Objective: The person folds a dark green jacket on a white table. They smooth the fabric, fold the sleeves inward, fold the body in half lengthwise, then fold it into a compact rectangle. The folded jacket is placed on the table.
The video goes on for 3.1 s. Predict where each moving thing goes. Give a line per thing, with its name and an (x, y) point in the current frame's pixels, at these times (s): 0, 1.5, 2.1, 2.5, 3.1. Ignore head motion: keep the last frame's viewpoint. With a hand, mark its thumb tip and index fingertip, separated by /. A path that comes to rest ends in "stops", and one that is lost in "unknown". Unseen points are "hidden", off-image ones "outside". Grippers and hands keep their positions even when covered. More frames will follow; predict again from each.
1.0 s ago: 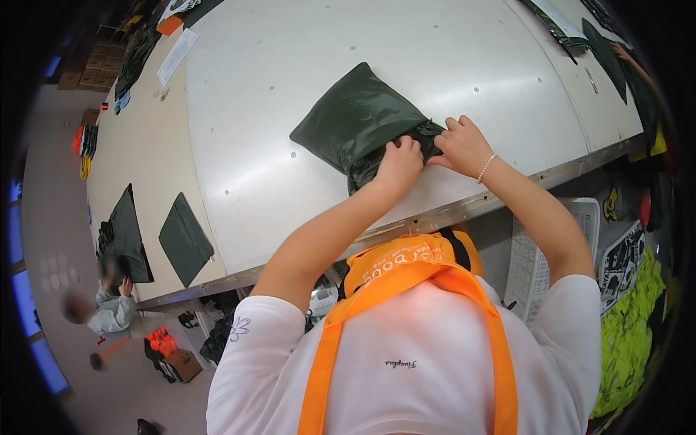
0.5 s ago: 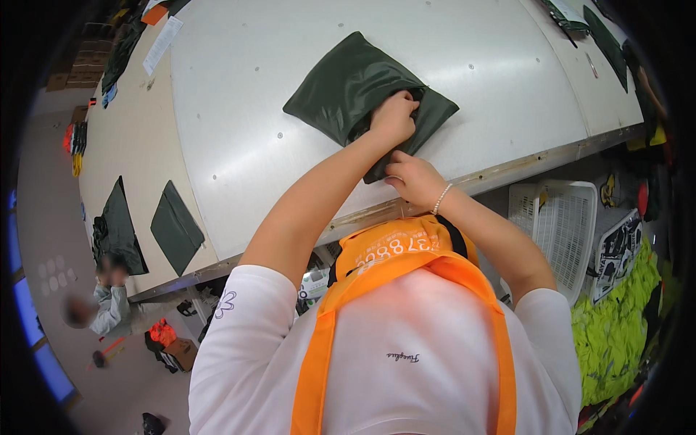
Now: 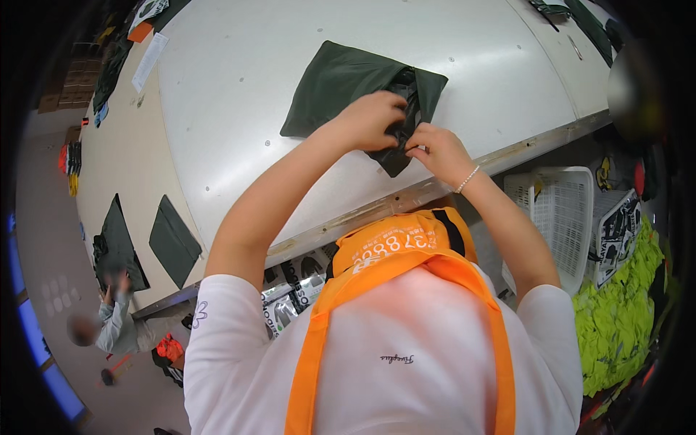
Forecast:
dark green fabric pouch with folded jacket: (364, 100) (365, 140) (368, 130) (369, 137) (375, 146)
left hand: (397, 137)/(412, 114) (419, 168)/(408, 122) (390, 104)/(385, 84) (379, 101)/(374, 79) (376, 81)/(371, 85)
right hand: (411, 154)/(412, 152) (425, 170)/(436, 178) (404, 96)/(402, 88) (385, 93)/(386, 89) (383, 79)/(383, 79)

